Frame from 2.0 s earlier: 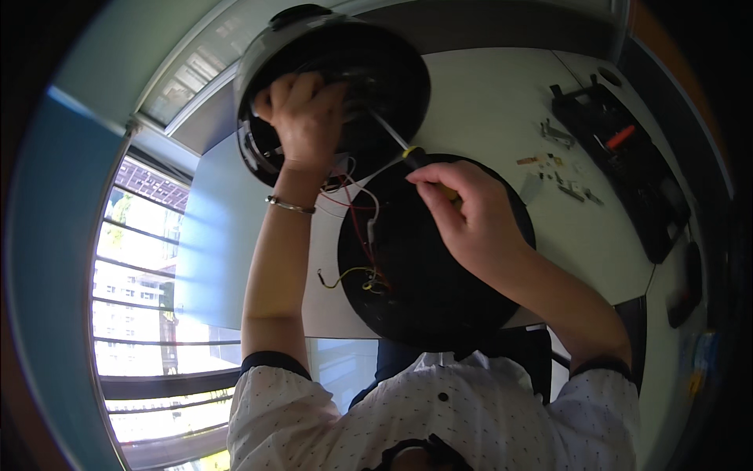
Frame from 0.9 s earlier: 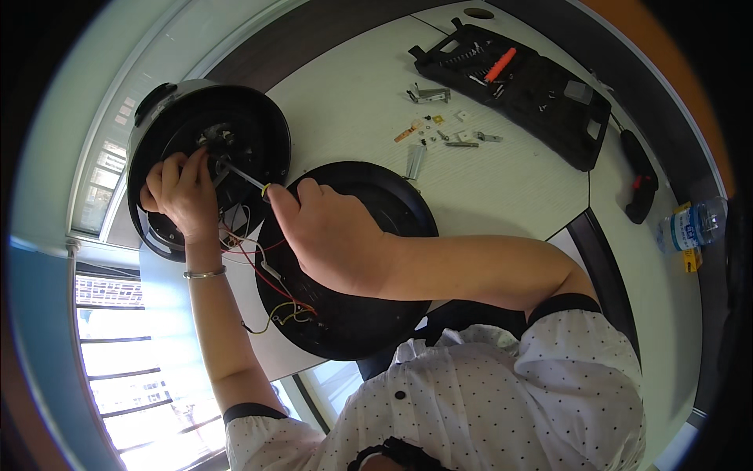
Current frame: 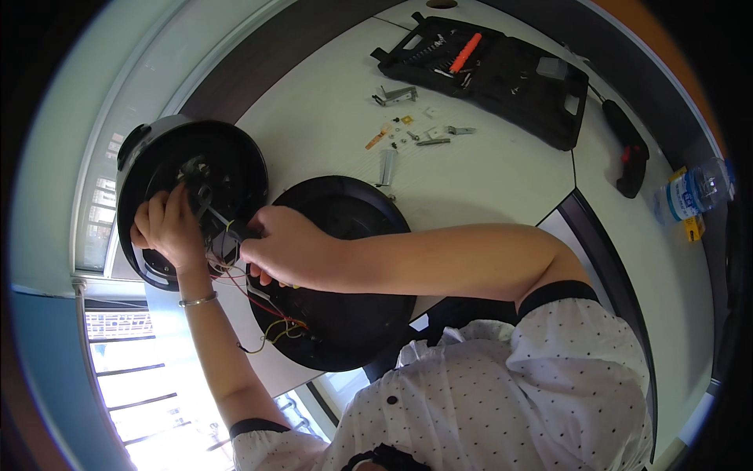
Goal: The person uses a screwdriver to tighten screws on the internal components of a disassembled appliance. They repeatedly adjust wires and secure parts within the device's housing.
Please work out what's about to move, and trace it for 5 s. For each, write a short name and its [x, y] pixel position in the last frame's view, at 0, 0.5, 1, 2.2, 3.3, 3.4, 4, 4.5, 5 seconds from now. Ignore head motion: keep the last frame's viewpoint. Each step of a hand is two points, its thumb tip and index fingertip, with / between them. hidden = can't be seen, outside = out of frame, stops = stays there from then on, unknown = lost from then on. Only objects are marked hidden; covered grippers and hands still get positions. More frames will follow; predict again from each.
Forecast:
black and yellow screwdriver: [237, 230] [235, 235] [235, 231] [244, 222] [254, 216] [255, 216] [255, 212] stops
right hand: [245, 255]/[248, 252] [240, 250]/[247, 252] [243, 241]/[243, 255] [243, 235]/[255, 247] [256, 236]/[265, 230] [259, 236]/[263, 227] [259, 232]/[267, 224] [259, 235]/[266, 226] [254, 226]/[256, 225]

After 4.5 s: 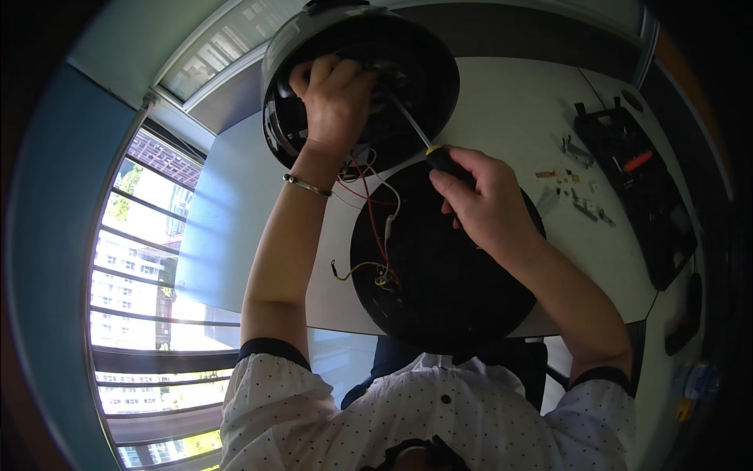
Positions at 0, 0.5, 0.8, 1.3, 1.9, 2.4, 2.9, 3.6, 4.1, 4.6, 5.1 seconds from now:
black and yellow screwdriver: [438, 157] [437, 151] [434, 148] [433, 150] [441, 158] [568, 236] [540, 243] [539, 263] stops
left hand: [370, 81]/[371, 76] [371, 80]/[370, 73] [371, 81]/[368, 73] [371, 80]/[369, 70] [370, 81]/[368, 77] [413, 139]/[411, 129] [465, 158]/[464, 153] [489, 162]/[484, 151] [311, 156]/[306, 149] [291, 183]/[267, 174] [310, 182]/[280, 169]
right hand: [433, 176]/[438, 173] [437, 166]/[429, 166] [435, 160]/[427, 162] [437, 160]/[429, 166] [443, 169]/[434, 174] [564, 256]/[567, 222] [529, 262]/[528, 233] [570, 230]/[572, 218] [580, 184]/[579, 180] [577, 187]/[578, 183] [578, 183]/[578, 173]

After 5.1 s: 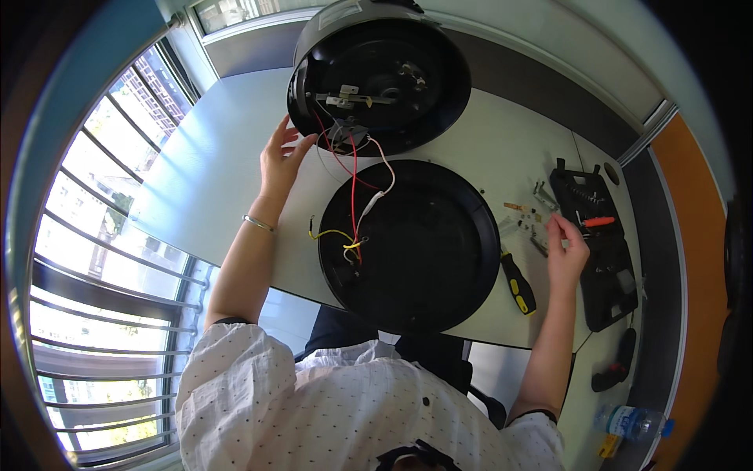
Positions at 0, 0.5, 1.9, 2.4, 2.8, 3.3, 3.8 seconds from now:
gray cooker housing: [379, 78] [375, 69] [359, 69] [358, 67] [361, 68] [371, 66] [379, 68]
left hand: [314, 139]/[290, 117] [326, 124]/[317, 110] [337, 140]/[319, 116] [337, 143]/[320, 112] [337, 143]/[321, 113] [321, 128]/[315, 105] [321, 129]/[316, 106]
right hand: [552, 222]/[553, 215] [464, 134]/[465, 122] [460, 93]/[465, 90] [463, 95]/[468, 90] [460, 95]/[465, 90] [450, 100]/[451, 90] [440, 95]/[442, 92]

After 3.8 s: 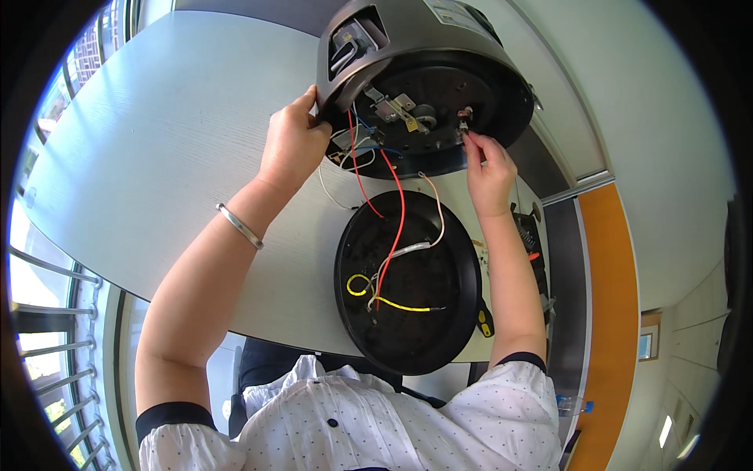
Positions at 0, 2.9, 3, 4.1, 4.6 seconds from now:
left hand: [322, 126]/[317, 91] [309, 111]/[304, 98] [307, 110]/[300, 95] [410, 160]/[445, 143] [474, 238]/[494, 227]
right hand: [467, 139]/[471, 138] [507, 313]/[507, 308] [505, 308]/[506, 303] [488, 249]/[489, 246] [506, 257]/[493, 253]

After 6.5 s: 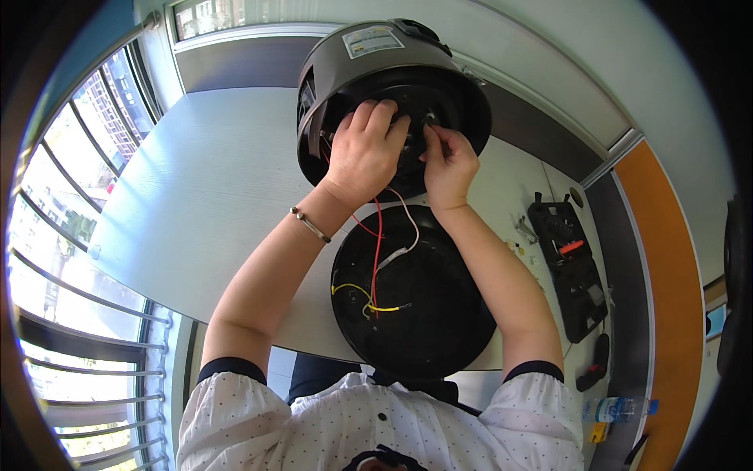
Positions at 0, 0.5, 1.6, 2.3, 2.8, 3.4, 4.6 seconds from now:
left hand: [397, 134]/[407, 117] [397, 136]/[407, 119] [401, 141]/[407, 122] [403, 140]/[410, 124] [413, 135]/[418, 121] [418, 125]/[413, 119] [412, 122]/[404, 117]
right hand: [428, 130]/[430, 132] [429, 123]/[424, 131] [436, 123]/[421, 124] [437, 124]/[426, 130] [431, 123]/[424, 132] [435, 129]/[426, 142] [519, 320]/[526, 294]

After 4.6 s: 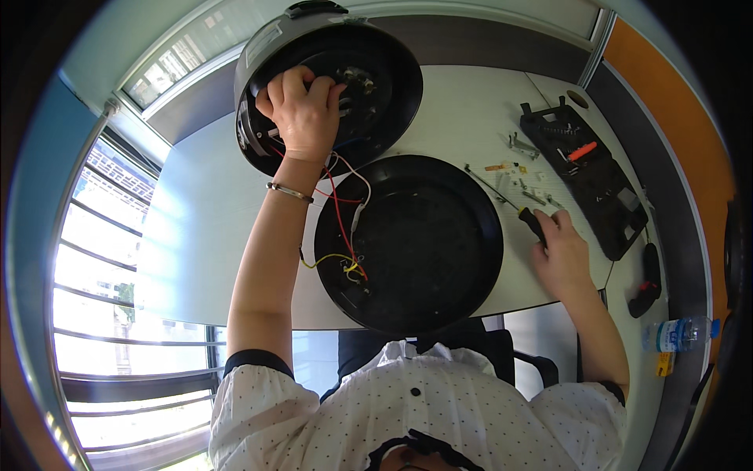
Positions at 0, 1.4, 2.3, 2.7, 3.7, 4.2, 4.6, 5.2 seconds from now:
black and yellow screwdriver: [527, 215] [534, 235] [553, 229] [548, 229] [559, 250] [565, 259] [574, 262] [536, 229]
small dark screw: [467, 166] hidden [501, 167] [493, 169] [489, 154] hidden hidden hidden
left hand: [341, 87]/[330, 87] [338, 88]/[327, 85] [337, 91]/[327, 87] [340, 89]/[328, 87] [501, 164]/[501, 155] [469, 151]/[467, 148] [482, 153]/[484, 154] [377, 153]/[380, 139]
right hand: [541, 246]/[539, 215] [544, 251]/[545, 234] [564, 235]/[558, 239] [561, 234]/[555, 239] [579, 262]/[560, 263] [576, 275]/[565, 268] [583, 278]/[572, 268] [543, 259]/[549, 233]

